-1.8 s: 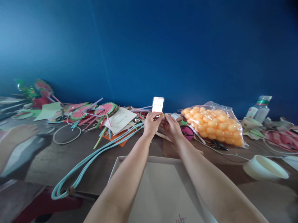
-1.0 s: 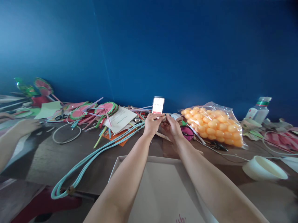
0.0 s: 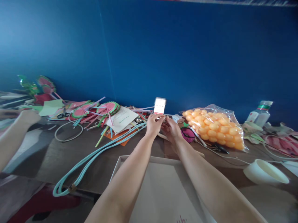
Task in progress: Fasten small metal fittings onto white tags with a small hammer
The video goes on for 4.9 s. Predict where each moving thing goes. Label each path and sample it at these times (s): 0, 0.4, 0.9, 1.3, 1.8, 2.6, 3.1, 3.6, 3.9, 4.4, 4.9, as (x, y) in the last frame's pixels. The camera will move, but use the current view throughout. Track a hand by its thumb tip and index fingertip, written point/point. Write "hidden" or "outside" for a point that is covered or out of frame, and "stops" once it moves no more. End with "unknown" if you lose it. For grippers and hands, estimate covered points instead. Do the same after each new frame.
small brass metal fitting: (164, 117) (163, 118) (163, 117) (163, 117) (164, 118) (164, 119) (158, 118) (154, 116) stops
small wooden-handled hammer: (178, 143) (178, 143) (178, 143) (178, 143) (178, 143) (178, 143) (178, 143) (179, 145) (179, 138) (174, 130) (175, 131)
left hand: (164, 117)/(164, 116) (163, 115)/(164, 118) (163, 116)/(164, 117) (165, 117)/(164, 117) (165, 117)/(164, 116) (164, 118)/(165, 118) (159, 115)/(158, 115) (153, 113)/(151, 113) stops
right hand: (167, 116)/(165, 117) (165, 118)/(164, 116) (164, 118)/(164, 116) (165, 117)/(164, 116) (167, 117)/(165, 116) (166, 117)/(164, 117) (162, 122)/(161, 121) (164, 139)/(163, 133) (164, 131)/(163, 129) (162, 122)/(162, 118) (162, 122)/(162, 118)

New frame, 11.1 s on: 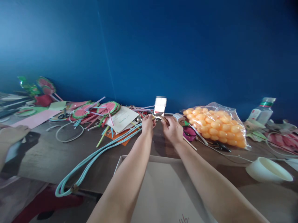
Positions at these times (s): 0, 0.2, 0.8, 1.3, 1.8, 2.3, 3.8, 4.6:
small wooden-handled hammer: (176, 130) (176, 130) (175, 130) (175, 130) (175, 130) (176, 130) (180, 138) (178, 142)
right hand: (163, 121)/(163, 118) (163, 121)/(164, 118) (163, 121)/(163, 118) (163, 120)/(164, 118) (163, 121)/(163, 118) (163, 120)/(164, 118) (163, 134)/(161, 132) (166, 121)/(164, 117)

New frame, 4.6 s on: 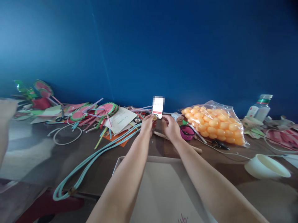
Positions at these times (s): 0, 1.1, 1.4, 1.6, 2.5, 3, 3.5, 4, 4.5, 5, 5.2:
small brass metal fitting: (155, 116) (161, 118) (161, 118) (161, 118) (160, 119) (159, 119) (160, 119) (160, 120) (160, 120) (157, 120) (156, 119)
left hand: (155, 114)/(154, 114) (160, 114)/(160, 113) (161, 114)/(161, 115) (161, 115)/(161, 115) (158, 115)/(158, 117) (159, 116)/(158, 117) (159, 116)/(159, 117) (160, 116)/(159, 118) (160, 116)/(159, 118) (158, 115)/(157, 116) (154, 114)/(154, 116)
right hand: (163, 121)/(162, 117) (164, 116)/(161, 114) (164, 116)/(162, 114) (165, 116)/(162, 114) (182, 120)/(182, 121) (185, 134)/(188, 133) (187, 133)/(186, 133) (185, 132)/(185, 133) (188, 124)/(189, 126) (155, 94)/(157, 97) (155, 101)/(157, 104)

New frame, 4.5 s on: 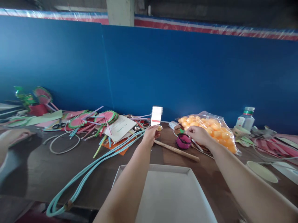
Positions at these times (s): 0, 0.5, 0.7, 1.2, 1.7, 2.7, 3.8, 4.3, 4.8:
small brass metal fitting: (159, 128) (157, 128) (155, 127) (151, 126) (152, 125) stops
left hand: (160, 124)/(159, 126) (158, 123)/(156, 125) (154, 122)/(154, 124) (150, 122)/(150, 123) (150, 122)/(151, 123) (151, 121)/(151, 122) (152, 121)/(151, 121) stops
right hand: (185, 132)/(186, 134) (156, 105)/(158, 107) (156, 111)/(157, 114) (160, 119)/(161, 122) (157, 121)/(157, 122) stops

